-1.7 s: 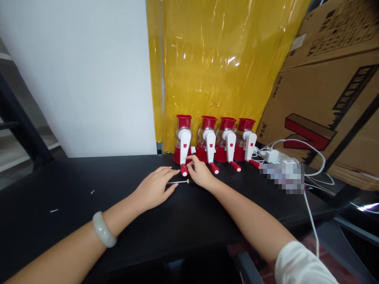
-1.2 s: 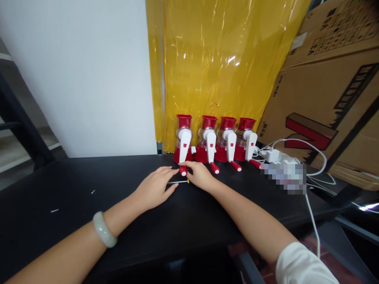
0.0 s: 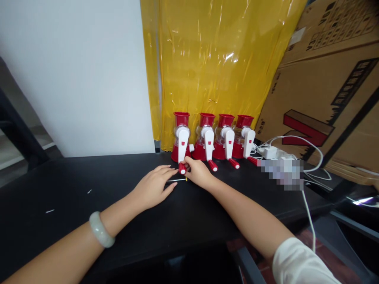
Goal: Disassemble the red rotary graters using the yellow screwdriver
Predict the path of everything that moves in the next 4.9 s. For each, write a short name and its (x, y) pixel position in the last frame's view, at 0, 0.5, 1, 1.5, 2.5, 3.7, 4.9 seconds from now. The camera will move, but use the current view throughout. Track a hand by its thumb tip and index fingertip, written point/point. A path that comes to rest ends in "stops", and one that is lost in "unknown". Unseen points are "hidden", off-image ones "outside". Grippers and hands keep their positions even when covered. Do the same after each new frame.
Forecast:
left hand: (175, 183)/(179, 171) (176, 184)/(180, 174) (176, 184)/(181, 175) (176, 185)/(182, 177) (177, 186)/(183, 177) (176, 186)/(185, 177) (177, 186)/(182, 181)

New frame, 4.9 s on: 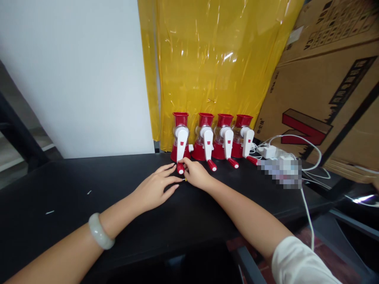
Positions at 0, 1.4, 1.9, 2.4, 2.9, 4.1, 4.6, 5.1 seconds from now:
red rotary grater base with clear housing: (176, 149) (181, 147) (179, 148) (177, 149) (177, 150) (175, 161) (175, 166) (175, 164)
white crank handle with red grip: (181, 150) (174, 152) (167, 152) (163, 153) (158, 155) (149, 162) (148, 166) (149, 166)
red food pusher: (181, 119) (181, 119) (181, 121) (179, 121) (179, 123) (179, 131) (179, 133) (180, 134)
metal grating drum: hidden hidden (182, 135) (181, 135) (180, 138) (180, 148) (180, 151) (178, 151)
yellow and black screwdriver: (185, 180) (185, 180) (185, 180) (185, 180) (185, 180) (226, 182) (205, 172) (205, 172)
left hand: (176, 186)/(182, 181) (188, 134)/(175, 127) (185, 136)/(171, 125) (183, 138)/(171, 129) (177, 140)/(172, 130) (171, 151)/(173, 138) (170, 155)/(174, 141) (166, 146)/(163, 144)
right hand: (186, 171)/(178, 164) (185, 168)/(182, 168) (186, 167)/(184, 168) (186, 167)/(184, 168) (180, 188)/(184, 176) (228, 184)/(228, 184) (200, 160)/(202, 154) (185, 151)/(183, 148)

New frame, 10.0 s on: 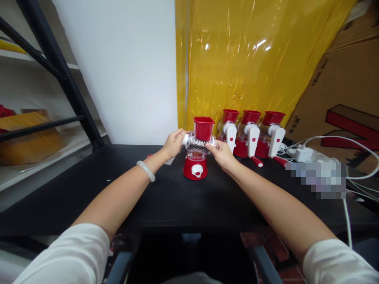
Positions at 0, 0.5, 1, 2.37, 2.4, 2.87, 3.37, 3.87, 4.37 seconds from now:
white crank handle with red grip: (172, 157) (172, 157) (174, 153) (175, 152) (175, 153) (173, 154) (166, 159) (159, 164) (166, 171)
metal grating drum: (200, 144) (200, 144) (201, 143) (201, 143) (201, 143) (201, 144) (197, 139) (203, 144) (213, 146)
right hand: (205, 143)/(205, 145) (205, 144)/(203, 145) (202, 154)/(199, 147) (202, 151)/(198, 147) (202, 151)/(198, 147) (201, 151)/(197, 146) (201, 149)/(199, 145) (201, 150)/(200, 145) (219, 139)/(217, 143)

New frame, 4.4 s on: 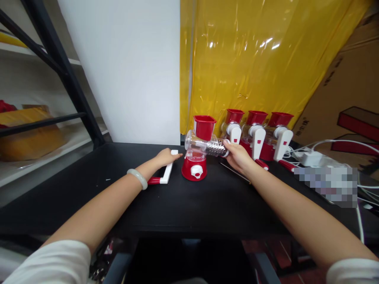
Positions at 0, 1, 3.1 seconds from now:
red rotary grater base with clear housing: (196, 156) (196, 157) (185, 154)
white crank handle with red grip: (167, 172) (163, 180) (163, 180)
metal grating drum: (216, 148) (226, 140) hidden
left hand: (183, 156)/(175, 158) (197, 167)/(193, 146) (183, 155)/(183, 146)
right hand: (223, 141)/(221, 145) (220, 127)/(223, 131) (202, 135)/(206, 137)

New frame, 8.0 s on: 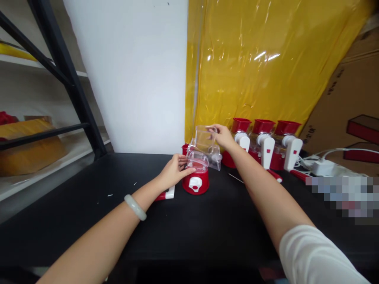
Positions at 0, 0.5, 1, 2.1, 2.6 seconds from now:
left hand: (195, 171)/(187, 161) (197, 174)/(195, 165) (195, 179)/(189, 175) (206, 202)/(200, 170) (207, 188)/(191, 172)
right hand: (206, 130)/(205, 131) (209, 160)/(216, 134) (205, 168)/(212, 143) (205, 168)/(213, 146) (196, 144)/(210, 123)

